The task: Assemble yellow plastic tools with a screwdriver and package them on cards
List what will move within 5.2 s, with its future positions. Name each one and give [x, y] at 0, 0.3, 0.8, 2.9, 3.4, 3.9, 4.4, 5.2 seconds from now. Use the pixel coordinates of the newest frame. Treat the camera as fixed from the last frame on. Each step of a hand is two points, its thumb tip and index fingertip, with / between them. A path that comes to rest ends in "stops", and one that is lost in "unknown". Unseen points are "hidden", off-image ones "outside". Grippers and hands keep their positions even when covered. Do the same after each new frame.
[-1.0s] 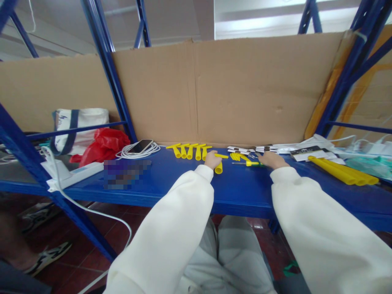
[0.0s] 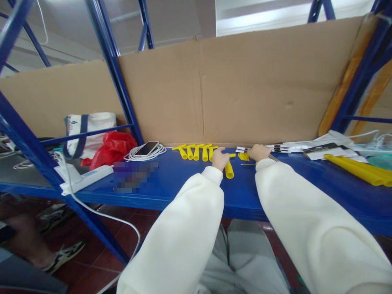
yellow plastic scraper: [229, 167] [229, 168] [229, 168] [220, 160] [222, 155] [218, 151] [229, 156] [249, 166]
black and white packaging card: [243, 149] [250, 140] [233, 142] [234, 146] [242, 149] [236, 152] [233, 151] [236, 147]
left hand: [227, 154]/[225, 148] [227, 152]/[225, 146] [228, 147]/[229, 145] [208, 146]/[210, 145] [203, 147]/[204, 145] [205, 147]/[206, 144] unknown
right hand: [250, 149]/[255, 149] [254, 141]/[260, 139] [241, 144]/[242, 137] [240, 147]/[246, 149] [247, 143]/[255, 145] [241, 146]/[247, 150] [239, 149]/[242, 151] [241, 148]/[243, 149]

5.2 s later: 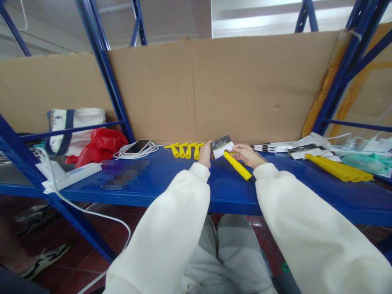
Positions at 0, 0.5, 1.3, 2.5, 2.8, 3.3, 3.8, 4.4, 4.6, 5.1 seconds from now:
yellow plastic scraper: [236, 164] [238, 166] [239, 169] [220, 166] [220, 166] [223, 166] [230, 164] [237, 163] [238, 164] [240, 165]
black and white packaging card: [222, 146] [221, 147] [225, 149] [230, 145] [230, 145] [226, 145] [222, 141] [221, 142] [225, 139] [230, 139]
left hand: [211, 140]/[216, 141] [218, 146]/[218, 144] [216, 147]/[215, 144] [228, 154]/[224, 149] [229, 154]/[224, 144] [228, 152]/[225, 143] [225, 148]/[222, 139] [228, 152]/[223, 140] [228, 153]/[224, 140] [225, 165]/[229, 161]
right hand: [230, 148]/[232, 148] [230, 148]/[232, 148] [228, 147]/[231, 147] [233, 144]/[235, 144] [232, 145]/[235, 145] [233, 141]/[236, 140] [221, 149]/[224, 145] [226, 153]/[220, 150] [228, 150]/[222, 147] [231, 149]/[226, 145]

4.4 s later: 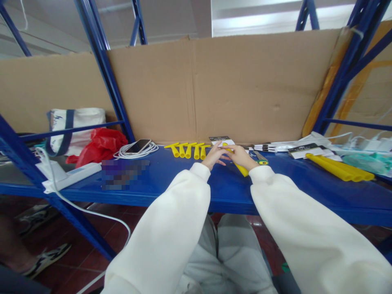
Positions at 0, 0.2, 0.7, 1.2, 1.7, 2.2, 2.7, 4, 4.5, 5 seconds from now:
yellow plastic scraper: [237, 163] [238, 164] [240, 164] [240, 165] [299, 162] [321, 163] hidden [328, 167] stops
black and white packaging card: [221, 141] [225, 138] [230, 139] [228, 141] [280, 143] [303, 151] hidden [302, 153] stops
yellow plastic scraper handle: [203, 151] [203, 151] [203, 151] [203, 151] [203, 151] [203, 151] [203, 151] [209, 150] [213, 152] hidden
left hand: [228, 151]/[223, 139] [228, 153]/[224, 140] [225, 164]/[229, 161] [224, 164]/[229, 161] [225, 164]/[229, 161] [225, 164]/[229, 162] [225, 165]/[229, 162] [213, 157]/[216, 156] [217, 155]/[217, 154] unknown
right hand: [226, 152]/[220, 149] [228, 150]/[222, 147] [231, 149]/[226, 145] [231, 150]/[225, 146] [284, 150]/[278, 148] [316, 154]/[310, 149] unknown

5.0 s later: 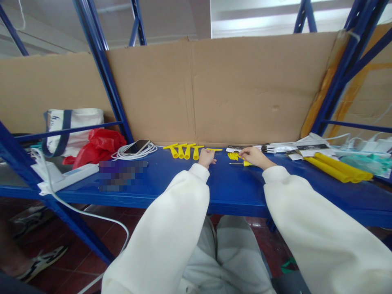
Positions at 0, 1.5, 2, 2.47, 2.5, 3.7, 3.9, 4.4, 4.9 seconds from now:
metal scraper blade: hidden hidden hidden hidden hidden [250, 145] [236, 146] [232, 152] [231, 151]
right hand: [243, 154]/[237, 156] [241, 147]/[237, 144] [228, 157]/[223, 155] [238, 149]/[235, 153] [242, 149]/[239, 153] [249, 149]/[252, 154] [240, 150]/[241, 152] [234, 156]/[236, 157] [230, 156]/[235, 157]

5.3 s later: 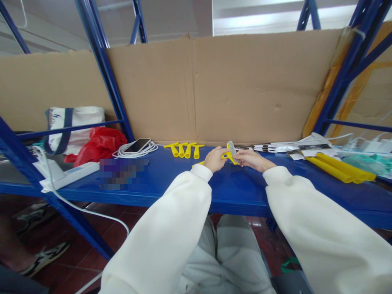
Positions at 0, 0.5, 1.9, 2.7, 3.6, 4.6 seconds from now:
metal scraper blade: [232, 149] [233, 153] [234, 157] [234, 157] [234, 158] [231, 156]
yellow plastic clamp plate: hidden hidden [242, 157] [241, 155] [245, 148] [237, 147]
right hand: [229, 157]/[235, 158] [230, 161]/[234, 160] [245, 158]/[244, 160] [244, 156]/[244, 158] [248, 143]/[246, 144] [232, 145]/[236, 148]

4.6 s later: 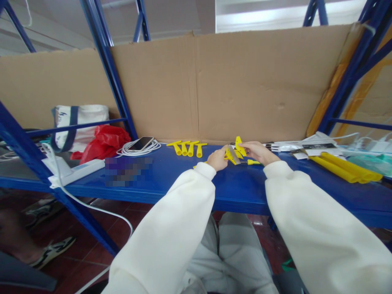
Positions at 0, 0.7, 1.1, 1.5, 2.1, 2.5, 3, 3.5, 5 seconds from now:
yellow plastic scraper handle: [225, 157] [225, 157] [225, 157] [225, 157] [225, 157] [228, 157] [230, 159] [231, 159] [231, 162]
yellow plastic clamp plate: [239, 146] [233, 154] [233, 153] [233, 154] [233, 155] [235, 153] [238, 156] [238, 157] [238, 160]
left hand: [226, 160]/[229, 147] [227, 159]/[228, 145] [227, 159]/[227, 145] [227, 160]/[227, 144] [227, 159]/[231, 145] [229, 158]/[236, 151] [231, 161]/[238, 155] [232, 162]/[238, 156] [232, 164]/[238, 159]
right hand: [235, 143]/[239, 147] [227, 150]/[235, 153] [226, 150]/[236, 153] [226, 151]/[238, 154] [228, 151]/[236, 149] [257, 152]/[253, 149] [256, 156]/[250, 154] unknown

